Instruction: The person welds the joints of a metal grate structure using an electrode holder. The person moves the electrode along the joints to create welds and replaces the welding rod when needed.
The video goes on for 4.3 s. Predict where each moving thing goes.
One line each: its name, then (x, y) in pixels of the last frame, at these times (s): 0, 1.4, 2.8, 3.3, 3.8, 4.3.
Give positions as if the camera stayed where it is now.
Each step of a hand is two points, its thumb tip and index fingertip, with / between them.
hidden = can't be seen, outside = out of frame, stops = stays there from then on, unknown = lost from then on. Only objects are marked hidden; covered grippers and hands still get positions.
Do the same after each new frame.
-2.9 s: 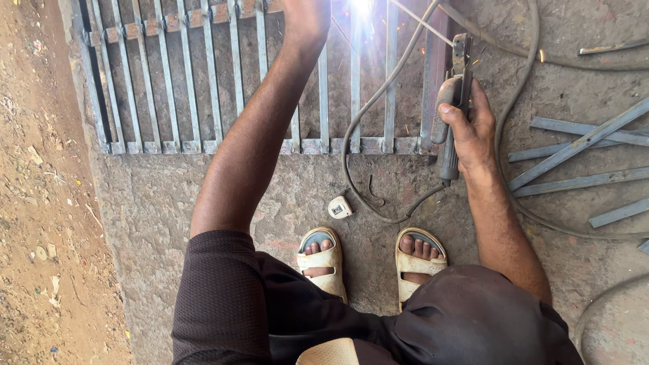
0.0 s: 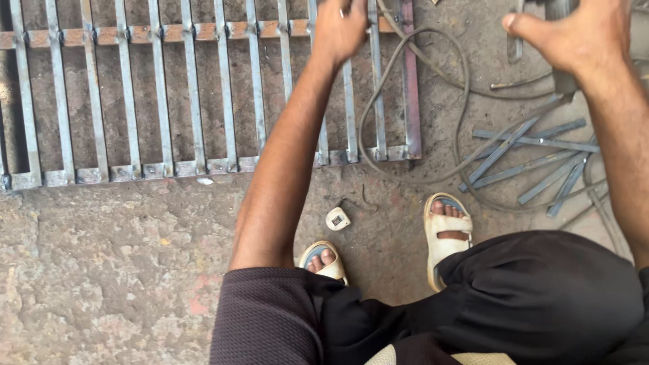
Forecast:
electrode holder with welding rod: (563, 41) (548, 73) (522, 100) (470, 117) (445, 120) (444, 123)
thin spare welding rod: hidden (405, 34) hidden (392, 51) (368, 60) (374, 52)
left hand: (364, 0)/(365, 14) (401, 28)/(398, 34) unknown
right hand: (528, 30)/outside (556, 70)/(559, 41) (532, 102)/(528, 79) (472, 120)/(463, 106) (448, 119)/(438, 107) (446, 122)/(438, 106)

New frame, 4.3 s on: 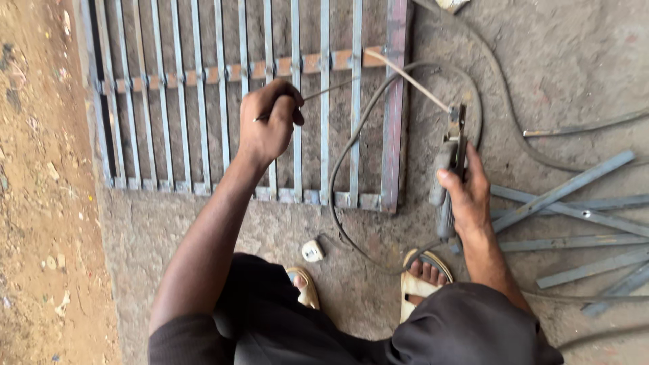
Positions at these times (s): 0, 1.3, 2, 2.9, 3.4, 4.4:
electrode holder with welding rod: (450, 167) (441, 169) (439, 167) (440, 170) (440, 169) (436, 166)
right hand: (443, 171)/(455, 139) (431, 174)/(448, 144) (427, 174)/(441, 147) (432, 176)/(441, 151) (429, 173)/(438, 150) (421, 175)/(436, 147)

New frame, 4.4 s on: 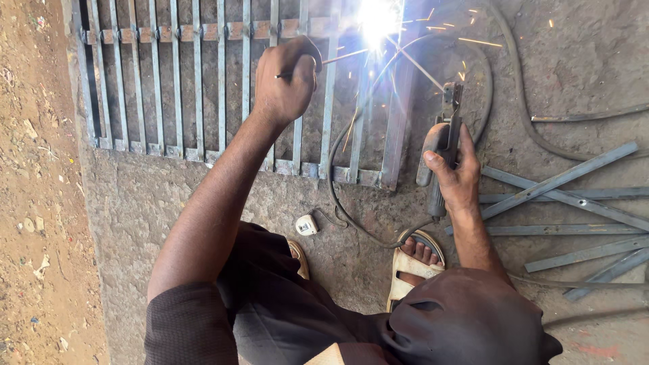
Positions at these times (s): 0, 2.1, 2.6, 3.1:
electrode holder with welding rod: (444, 145) (399, 142) (396, 78) (403, 79)
right hand: (428, 154)/(444, 125) (399, 193)/(406, 119) (402, 144)/(400, 89) (410, 132)/(402, 83)

